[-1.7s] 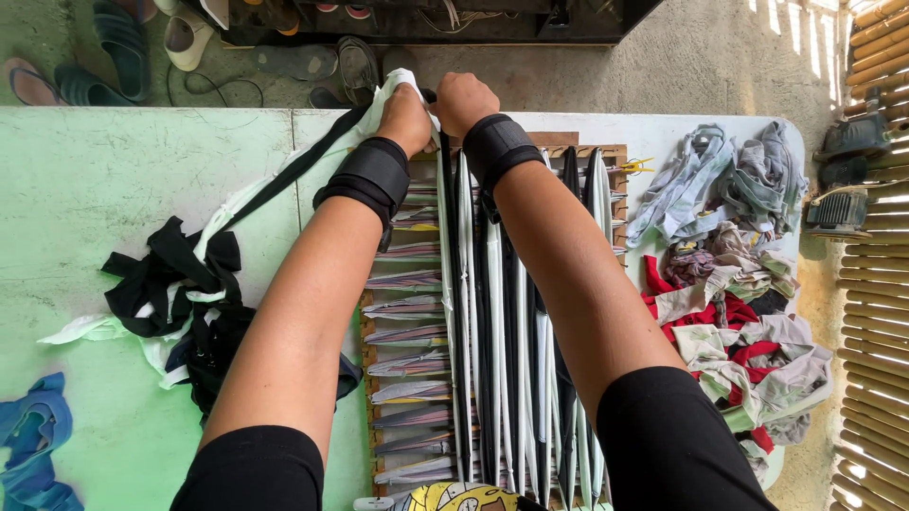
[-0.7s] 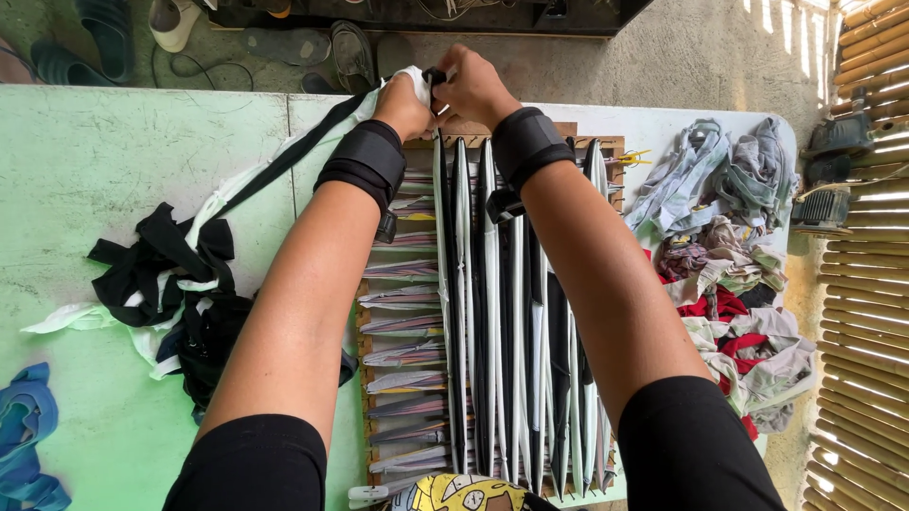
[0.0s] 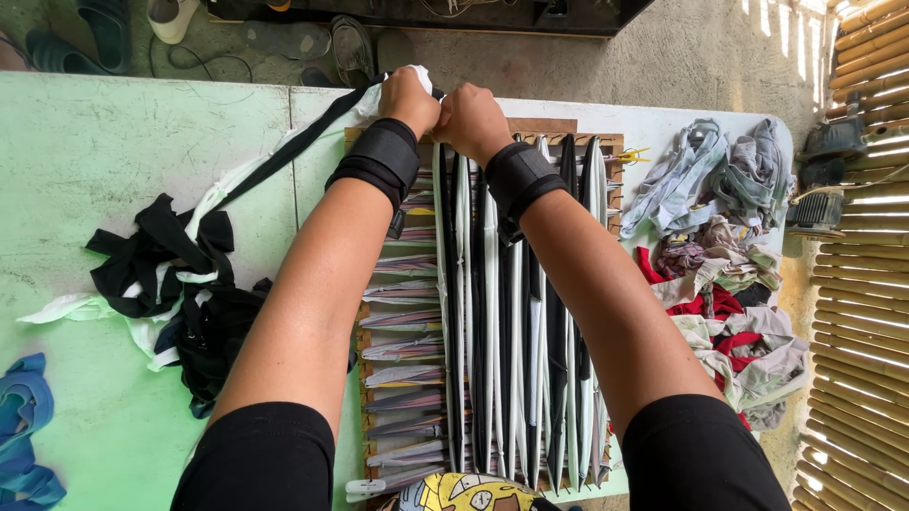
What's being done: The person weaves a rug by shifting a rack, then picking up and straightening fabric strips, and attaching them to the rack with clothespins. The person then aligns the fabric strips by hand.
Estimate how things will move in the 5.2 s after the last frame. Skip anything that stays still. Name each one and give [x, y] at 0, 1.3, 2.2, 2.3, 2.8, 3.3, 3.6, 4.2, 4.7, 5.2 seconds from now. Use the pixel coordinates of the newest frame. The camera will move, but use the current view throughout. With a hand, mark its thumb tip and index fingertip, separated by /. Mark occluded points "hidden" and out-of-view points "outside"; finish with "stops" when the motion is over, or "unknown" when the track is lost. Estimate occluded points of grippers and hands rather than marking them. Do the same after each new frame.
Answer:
black fabric strip: [295, 145] [276, 158] [275, 161] [270, 171] [299, 231] [327, 270] [325, 269] [326, 282] [311, 290] [317, 290]
white fabric strip: [366, 105] [425, 122] [412, 144] [411, 140] [427, 192] [368, 292] [368, 285] [362, 291] [350, 298] [353, 297]
left hand: [432, 107]/[423, 94] [426, 100]/[422, 98] [380, 165]/[377, 173] [375, 153]/[370, 167] [409, 252]/[396, 258] [434, 299]/[427, 292] [436, 289]/[430, 287] [430, 307]/[424, 299] [420, 306]/[411, 299] [420, 308]/[414, 302]
right hand: [434, 140]/[445, 129] [440, 127]/[436, 122] [443, 119]/[437, 119] [444, 118]/[438, 118] [445, 122]/[440, 121] [459, 147]/[462, 131] [477, 284]/[479, 282] [467, 507]/[479, 501] outside outside

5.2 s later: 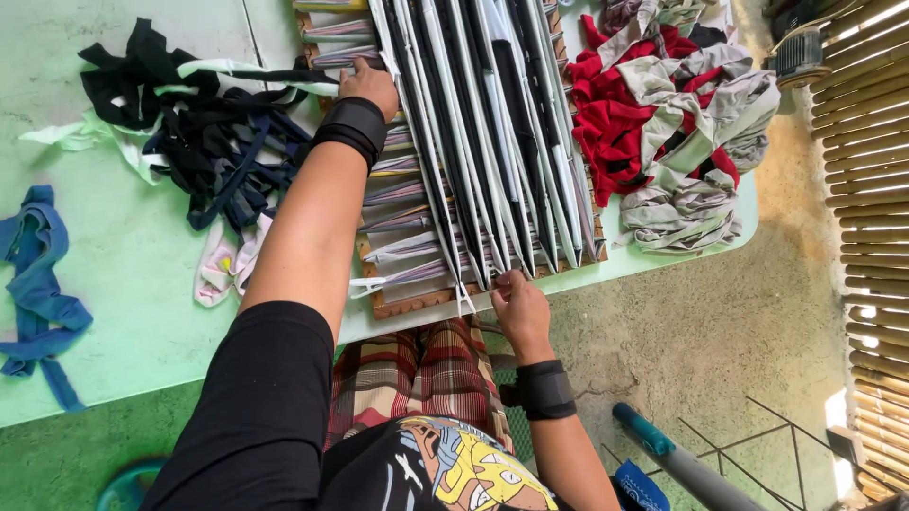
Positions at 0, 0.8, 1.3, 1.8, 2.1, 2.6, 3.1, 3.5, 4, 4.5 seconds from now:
black fabric strip: [284, 75] [291, 71] [302, 83] [310, 91] [308, 90] [303, 62] [386, 94] [329, 171] [411, 246] [373, 204]
white fabric strip: [320, 88] [328, 86] [335, 99] [338, 106] [340, 105] [327, 76] [334, 113] [369, 151] [449, 252] [455, 250]
pale gray-green clothespin: hidden [505, 268] [452, 6] outside outside outside outside hidden hidden hidden
left hand: [385, 98]/[380, 99] [394, 95]/[389, 94] [403, 104]/[397, 108] [409, 104]/[397, 119] [407, 107]/[395, 120] [399, 83]/[398, 80] [273, 136]/[279, 145] [321, 191]/[318, 177] [378, 264]/[366, 254] [279, 209]/[270, 209]
right hand: [494, 292]/[506, 279] [506, 259]/[517, 263] outside outside outside [402, 47]/[416, 76] [446, 39]/[441, 49] [414, 135]/[417, 114] [456, 200]/[460, 203] [496, 197]/[507, 200]

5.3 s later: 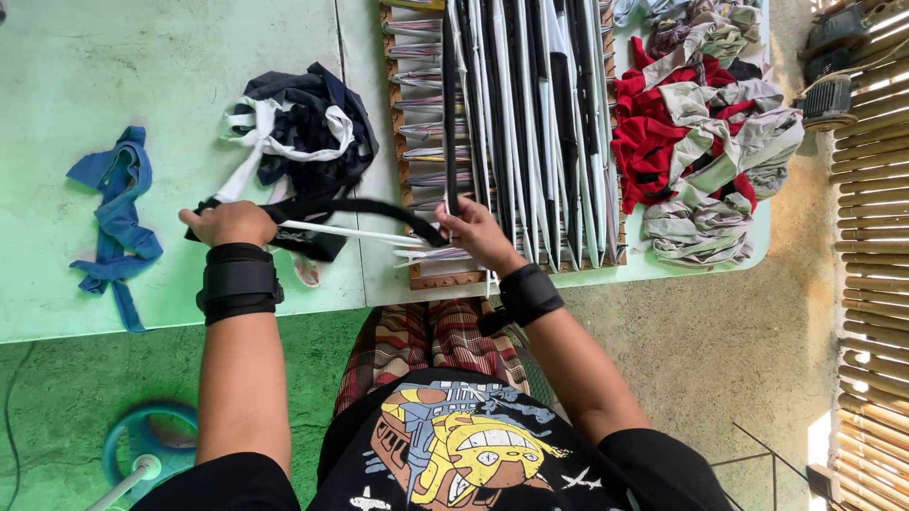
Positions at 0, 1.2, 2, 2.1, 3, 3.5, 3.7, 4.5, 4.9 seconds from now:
black fabric strip: [362, 207] [426, 143] [446, 101] [454, 108] [386, 217] [421, 155] [420, 159] [454, 179] [466, 189]
white fabric strip: [355, 234] [360, 222] [369, 203] [447, 138] [451, 162] [485, 156] [481, 181] [473, 216] [480, 211]
left hand: [266, 225]/[259, 222] [424, 188]/[413, 187] [447, 149]/[434, 156] [458, 155]/[444, 168] [455, 200]/[455, 204] [425, 193]/[441, 201] [421, 189]/[429, 196] [463, 229]/[460, 248] [466, 233]/[460, 242]
right hand: [448, 209]/[444, 208] [478, 297]/[467, 227] [476, 252]/[471, 185] [476, 226]/[478, 176] [479, 167]/[476, 171] [486, 180]/[481, 182] [483, 202]/[481, 194] [487, 251]/[481, 246] [484, 250]/[489, 249]

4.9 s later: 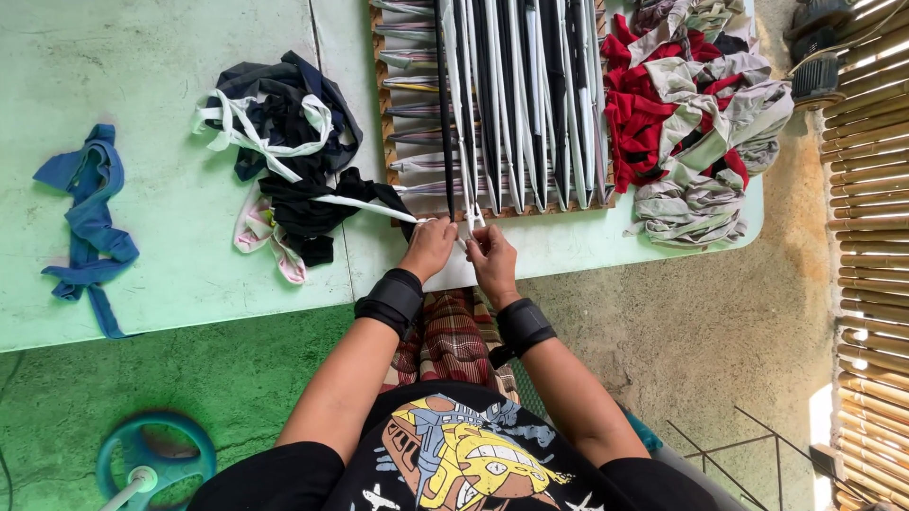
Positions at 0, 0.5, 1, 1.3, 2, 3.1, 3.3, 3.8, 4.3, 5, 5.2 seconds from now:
black fabric strip: [450, 177] [455, 186] [454, 186] [455, 185] [440, 209] [445, 207] [445, 209] [438, 206] [391, 176] [411, 64] outside
white fabric strip: [464, 199] [392, 214] [392, 217] [393, 217] [358, 208] [364, 209] [364, 211] [349, 207] [355, 134] outside outside
white clothespin: [474, 214] [474, 214] [474, 214] hidden hidden [465, 244] [458, 232] [454, 239] stops
left hand: [452, 221]/[446, 231] [467, 234]/[457, 243] [451, 241]/[446, 243] [451, 238]/[443, 231] [427, 204]/[426, 199] [428, 188]/[429, 185] [430, 189]/[431, 187] [416, 198]/[417, 190] [290, 83]/[290, 86] outside outside
right hand: [469, 237]/[474, 236] [461, 244]/[464, 244] [472, 243]/[467, 236] [467, 225]/[451, 213] [456, 223]/[456, 220] [460, 260]/[482, 265] [453, 248]/[473, 253] [463, 233]/[468, 221] [472, 247]/[475, 252] [417, 104]/[423, 68] [409, 41]/[411, 21]

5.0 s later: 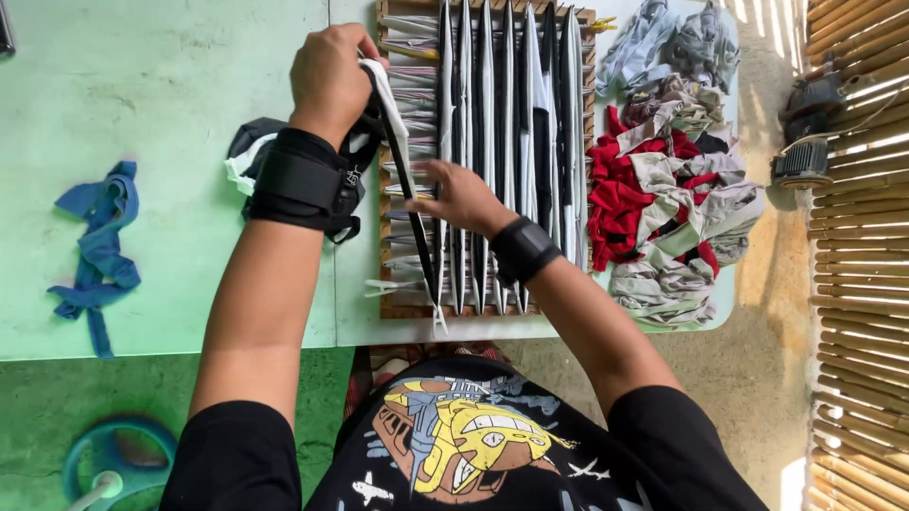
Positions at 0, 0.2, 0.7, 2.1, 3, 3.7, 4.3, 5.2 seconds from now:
black fabric strip: [403, 177] [401, 121] [457, 117] [426, 47] outside outside outside outside
white fabric strip: [392, 114] [390, 69] [416, 108] [409, 104] [412, 67] [415, 20] [418, 13] [414, 37]
left hand: [382, 62]/[366, 65] [387, 50]/[381, 48] [356, 135]/[360, 109] [411, 57]/[418, 37] [416, 51]/[412, 31] outside outside outside
right hand: [407, 211]/[416, 174] [403, 155]/[407, 134] [496, 113]/[498, 125] [435, 68]/[434, 45] outside outside outside outside

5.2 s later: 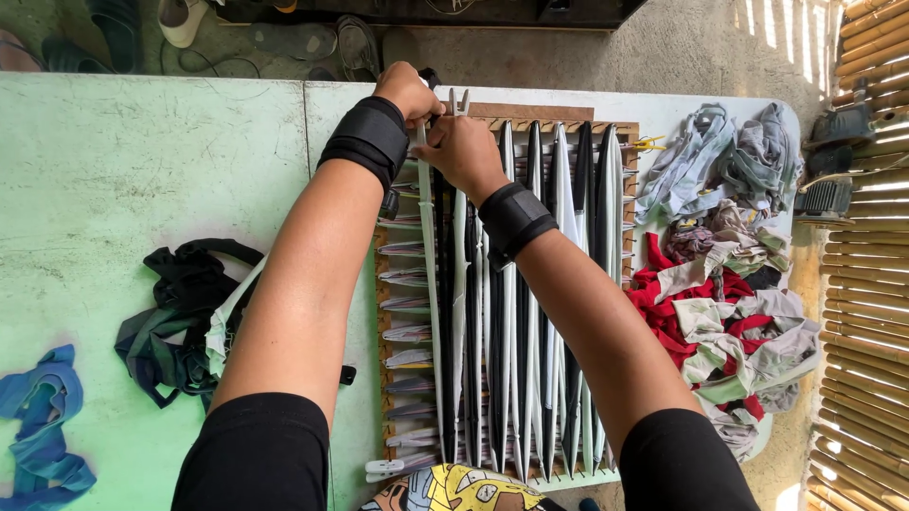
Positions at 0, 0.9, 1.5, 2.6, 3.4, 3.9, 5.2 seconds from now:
black fabric strip: [429, 78] [433, 72] [420, 71] [334, 157] [332, 158] [332, 158] [335, 310]
white fabric strip: [423, 170] [438, 176] [439, 189] [397, 124] [389, 132] [389, 130] [402, 339]
pale gray-green clothespin: [459, 102] [459, 102] [459, 102] hidden [452, 103] hidden [421, 187]
left hand: [444, 107]/[426, 111] [443, 91]/[427, 88] [424, 81]/[413, 83] [418, 147]/[406, 142] [412, 160]/[410, 159] [416, 151]/[413, 147] [391, 345]/[383, 325]
right hand: [424, 147]/[436, 143] [438, 133]/[447, 132] [441, 114]/[442, 105] [440, 113]/[441, 120] [450, 73]/[463, 81] [413, 95]/[444, 93] [416, 341]/[407, 336]

